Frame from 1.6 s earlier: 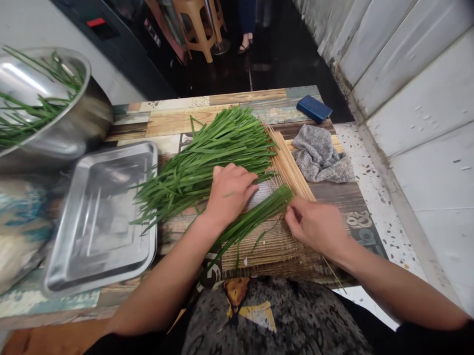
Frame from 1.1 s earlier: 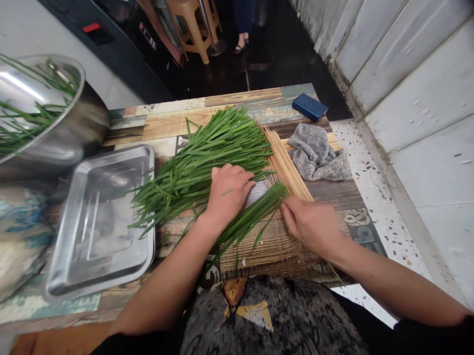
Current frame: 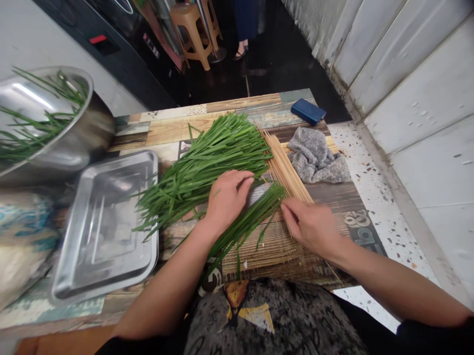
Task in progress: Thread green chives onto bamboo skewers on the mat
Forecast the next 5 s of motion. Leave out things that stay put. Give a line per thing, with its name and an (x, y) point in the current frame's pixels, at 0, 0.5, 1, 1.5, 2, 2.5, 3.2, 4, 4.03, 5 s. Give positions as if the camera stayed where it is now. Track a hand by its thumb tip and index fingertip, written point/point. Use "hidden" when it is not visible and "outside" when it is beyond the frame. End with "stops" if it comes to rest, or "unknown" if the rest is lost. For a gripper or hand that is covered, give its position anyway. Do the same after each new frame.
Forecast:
left hand: (252, 179)/(255, 176) (251, 180)/(255, 179) (252, 181)/(260, 177) (252, 186)/(258, 182) (253, 185)/(253, 187) (248, 180)/(254, 178) (251, 181)/(256, 180) (249, 181)/(256, 178) (251, 182)/(256, 180) (253, 180)/(256, 183)

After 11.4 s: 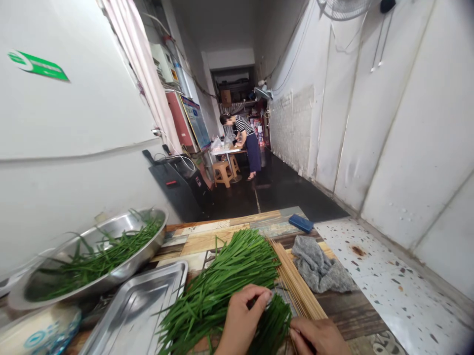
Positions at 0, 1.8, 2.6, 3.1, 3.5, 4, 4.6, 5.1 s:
small bunch of green chives: (273, 327) (271, 319) (268, 320) (269, 319) stops
thin bamboo skewer: (295, 333) (298, 315) (305, 307) (304, 309) stops
left hand: (269, 293)/(273, 298) (258, 296)/(264, 300) (242, 307)/(243, 305) (249, 277)/(249, 270) (250, 278)/(249, 276) (253, 277)/(252, 273) (249, 278)/(248, 276) (249, 278)/(248, 277)
right hand: (292, 330)/(292, 342) (297, 317)/(292, 323) (302, 305)/(305, 309) (301, 307)/(304, 313) (300, 308)/(302, 312) stops

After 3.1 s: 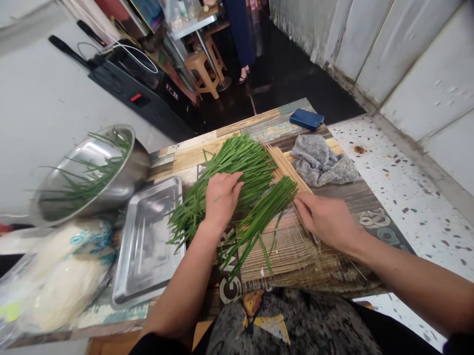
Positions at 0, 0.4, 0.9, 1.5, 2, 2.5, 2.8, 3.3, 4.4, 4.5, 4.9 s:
left hand: (243, 182)/(242, 177) (244, 183)/(244, 182) (247, 182)/(246, 179) (243, 183)/(242, 182) (242, 183)/(242, 182) (242, 184)/(242, 184) (244, 186)/(243, 184) (247, 182)/(250, 181) (259, 183)/(260, 177) (259, 183)/(260, 177) (259, 185)/(264, 178)
right hand: (298, 201)/(300, 204) (297, 202)/(298, 204) (297, 202)/(297, 205) (296, 202)/(296, 204) (297, 202)/(296, 204) (296, 203)/(296, 205) (296, 203)/(294, 205) (294, 206)/(293, 209) stops

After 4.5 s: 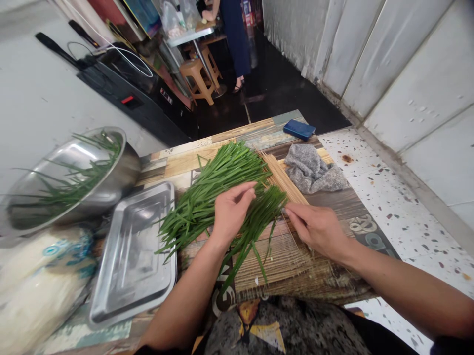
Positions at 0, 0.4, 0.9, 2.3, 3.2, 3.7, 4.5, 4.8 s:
left hand: (255, 190)/(256, 183) (255, 191)/(259, 184) (242, 192)/(245, 188) (255, 189)/(256, 184) (246, 191)/(247, 189) (252, 187)/(254, 190) (256, 187)/(260, 184) (255, 186)/(259, 184)

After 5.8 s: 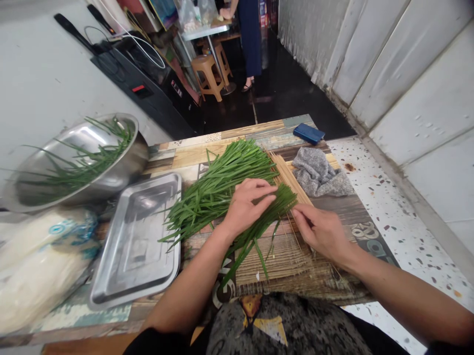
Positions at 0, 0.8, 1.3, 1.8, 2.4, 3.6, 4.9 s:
left hand: (269, 192)/(274, 189) (257, 186)/(260, 184) (254, 184)/(258, 179) (260, 187)/(261, 185) (263, 186)/(263, 183) (264, 185)/(267, 184) (266, 185)/(267, 181)

